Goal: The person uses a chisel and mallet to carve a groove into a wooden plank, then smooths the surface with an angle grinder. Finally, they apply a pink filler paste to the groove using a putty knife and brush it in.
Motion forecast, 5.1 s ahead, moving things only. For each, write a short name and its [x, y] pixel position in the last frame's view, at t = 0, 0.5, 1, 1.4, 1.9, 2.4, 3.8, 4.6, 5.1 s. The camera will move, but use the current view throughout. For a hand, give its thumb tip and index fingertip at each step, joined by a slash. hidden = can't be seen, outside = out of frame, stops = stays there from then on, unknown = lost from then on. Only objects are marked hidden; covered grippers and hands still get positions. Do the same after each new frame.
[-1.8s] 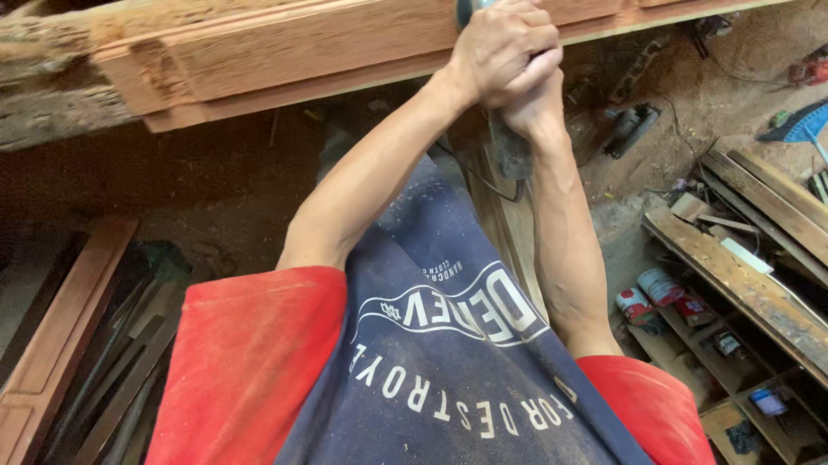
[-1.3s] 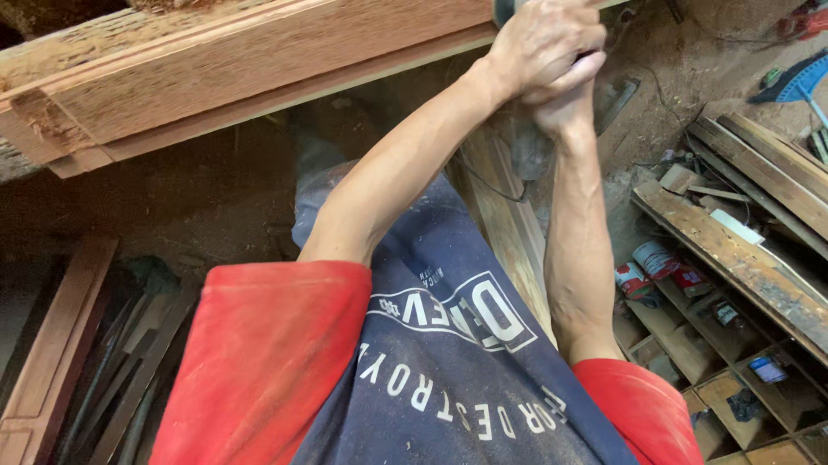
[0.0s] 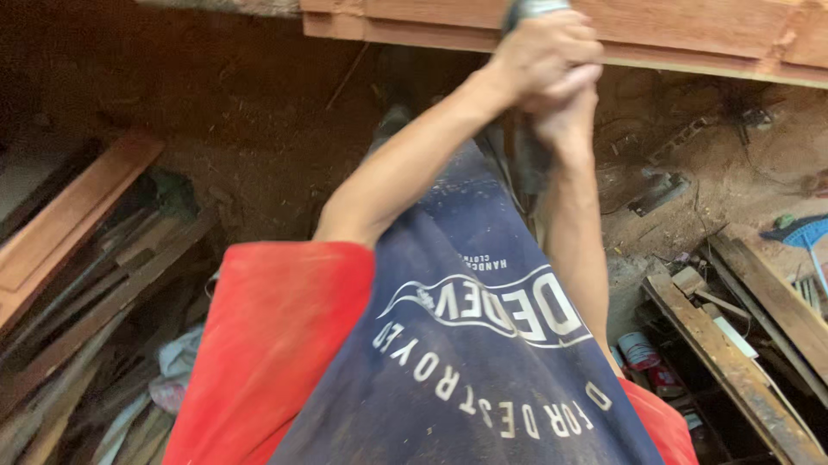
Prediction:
red and grey angle grinder: [533, 90] [394, 92] [441, 94] [588, 115] [521, 102] [377, 82] [729, 123] [699, 117] [744, 126]
left hand: [595, 69]/[589, 63] [360, 78]/[345, 53] [458, 97]/[460, 104] [614, 125]/[594, 124] [543, 110]/[537, 113] [388, 85]/[400, 80] [759, 133]/[726, 134] [727, 129]/[697, 129] [773, 136]/[736, 134]
right hand: [536, 69]/[548, 53] [387, 112]/[408, 64] [432, 108]/[456, 77] [576, 117]/[597, 104] [513, 115]/[536, 89] [376, 95]/[391, 60] [714, 131]/[741, 115] [687, 127]/[709, 110] [728, 130]/[749, 117]

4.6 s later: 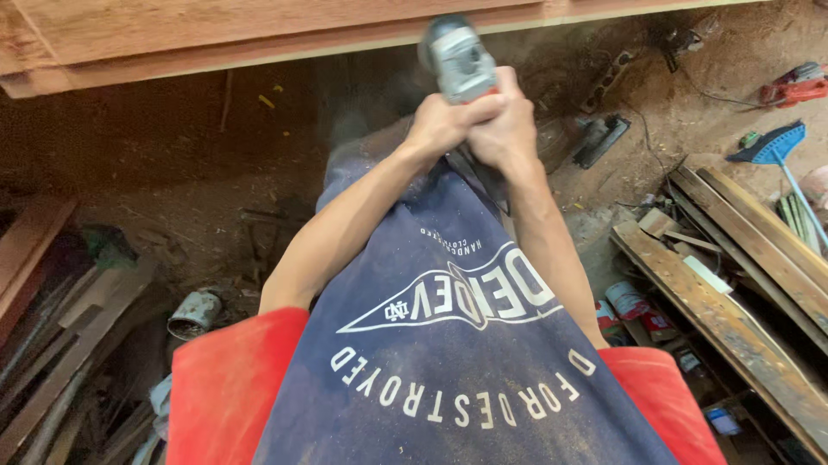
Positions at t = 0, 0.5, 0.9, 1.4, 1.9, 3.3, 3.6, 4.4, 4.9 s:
red and grey angle grinder: [475, 93] [526, 92] [271, 111] [394, 93] [661, 58] [687, 47] [810, 32] outside outside
left hand: [496, 103]/[488, 103] [548, 100]/[532, 100] [285, 112]/[307, 100] [414, 98]/[418, 98] [691, 62]/[657, 74] [716, 47]/[689, 51] outside/[805, 40] outside outside
right hand: [465, 108]/[483, 83] [510, 100]/[528, 81] [287, 126]/[289, 86] [397, 117]/[415, 78] [656, 75]/[679, 47] [686, 70]/[707, 32] [806, 53]/outside outside outside

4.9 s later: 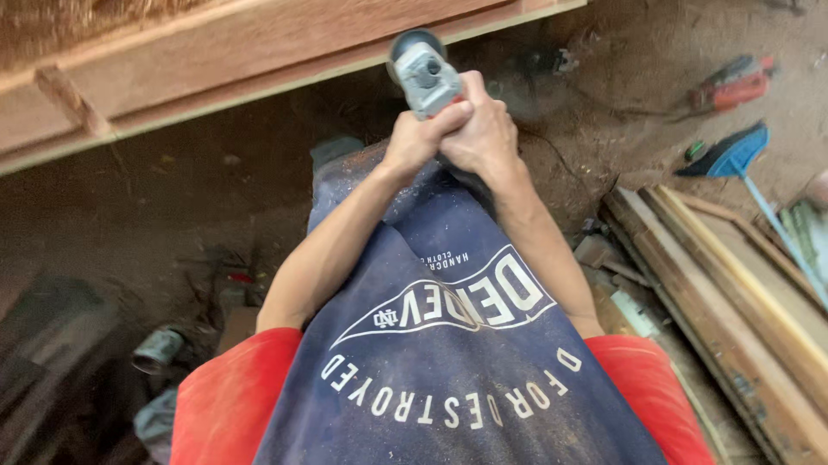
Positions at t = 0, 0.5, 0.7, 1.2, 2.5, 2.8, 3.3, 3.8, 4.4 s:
red and grey angle grinder: [442, 103] [414, 109] [273, 141] [148, 172] [362, 221] [401, 237] [436, 203] [312, 135] [414, 123]
long grooved reddish wooden plank: [272, 54] [272, 54] [272, 54] [272, 54] [84, 59] [82, 70] [148, 70] [226, 46] [183, 66]
left hand: [466, 107]/[470, 108] [430, 120]/[432, 120] [283, 145]/[308, 140] [147, 174]/[187, 165] [42, 128]/outside [52, 118]/outside [82, 134]/[19, 92] [177, 71]/[160, 40] [169, 75]/[145, 58]
right hand: [444, 122]/[461, 85] [400, 121]/[416, 101] [272, 160]/[285, 130] [152, 188]/[156, 156] [346, 210]/[367, 190] [390, 227]/[409, 205] [428, 195]/[449, 169] [278, 148]/[319, 98] [384, 113]/[413, 82]

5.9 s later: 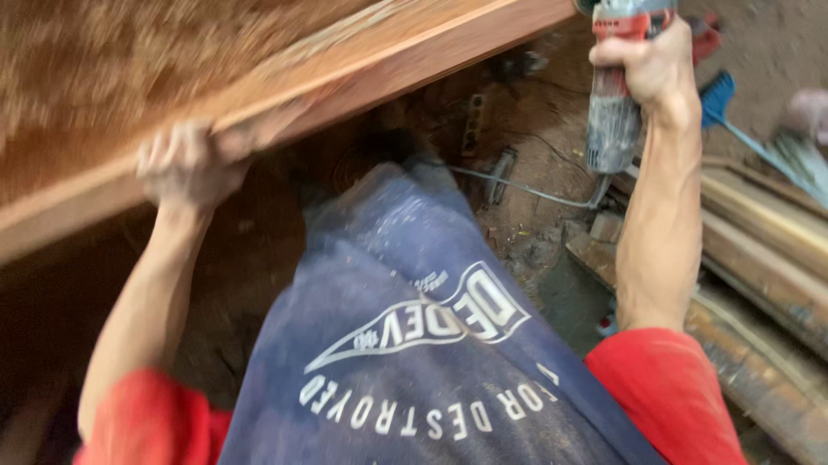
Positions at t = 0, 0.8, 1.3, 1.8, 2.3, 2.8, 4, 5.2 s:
red and grey angle grinder: [621, 65] [271, 203] [148, 235] [249, 204] [155, 234] outside [78, 282] [272, 313]
long grooved reddish wooden plank: [278, 123] [143, 169] [133, 173] [155, 164] [205, 149] [135, 166] [42, 207] [173, 191]
left hand: [236, 137]/[207, 138] [96, 211]/[26, 185] [51, 205]/[32, 205] [70, 204]/[23, 206] [70, 212]/[33, 208] outside outside outside
right hand: [601, 51]/[610, 28] [244, 220]/[271, 171] [131, 262]/[151, 202] [220, 223]/[240, 175] [134, 255]/[144, 206] outside [46, 303]/[93, 251] [258, 312]/[265, 289]

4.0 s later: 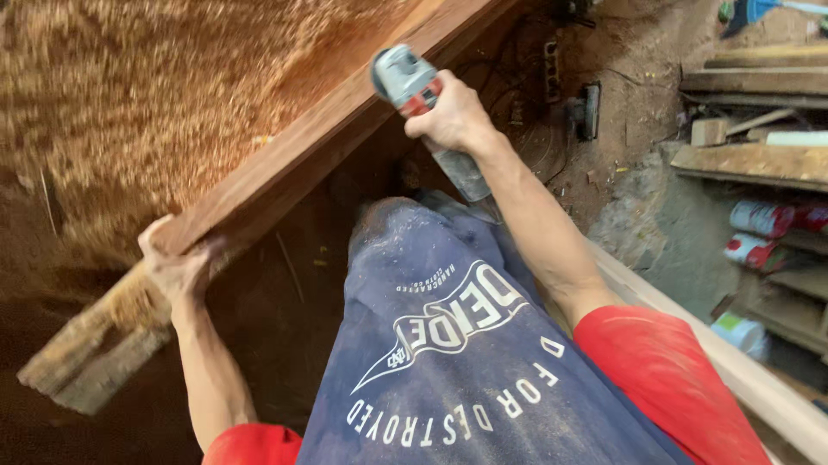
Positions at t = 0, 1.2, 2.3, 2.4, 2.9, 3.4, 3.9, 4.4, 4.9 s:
red and grey angle grinder: [427, 114] [567, 126] [427, 158] [443, 145] [400, 183] [505, 127] [551, 116] [584, 119] [630, 81]
long grooved reddish wooden plank: [330, 123] [381, 131] [411, 75] [399, 101] [417, 63] [402, 114] [380, 74] [377, 76] [424, 36]
left hand: [211, 234]/[165, 220] [238, 261]/[252, 272] [254, 253]/[258, 252] [255, 253]/[257, 259] [256, 242]/[258, 250] [271, 266]/[266, 296] [207, 228]/[218, 261] [223, 230]/[182, 252] [420, 66]/[391, 37]
right hand: [413, 129]/[429, 89] [559, 120]/[550, 109] [416, 178]/[412, 134] [427, 158]/[424, 120] [399, 199]/[385, 167] [533, 109]/[478, 113] [564, 104]/[531, 104] [604, 116]/[568, 99] [636, 91]/[599, 78]

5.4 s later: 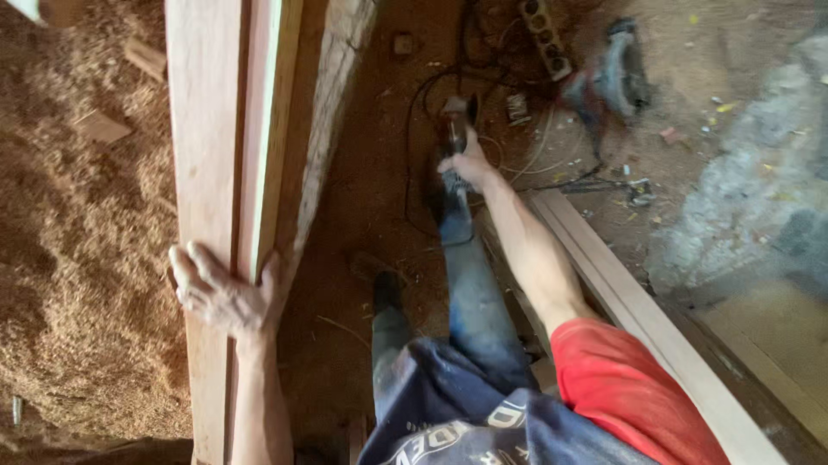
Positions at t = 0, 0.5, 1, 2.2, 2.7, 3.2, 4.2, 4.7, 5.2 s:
red and grey angle grinder: [455, 149] [440, 106] [427, 70] hidden hidden hidden hidden hidden hidden
long grooved reddish wooden plank: [226, 194] [214, 157] [242, 194] [183, 416] [182, 406] [224, 390] outside hidden hidden
left hand: [273, 255]/[190, 250] [268, 266]/[201, 261] [270, 261]/[204, 259] [266, 349]/[201, 323] [260, 362]/[200, 344] [294, 339]/[226, 346] [463, 416]/[465, 409] outside/[444, 455] outside
right hand: [442, 170]/[460, 128] [424, 93]/[435, 53] [440, 191]/[439, 174] [282, 294]/[196, 315] [275, 280]/[194, 308] [306, 260]/[211, 273] outside outside outside

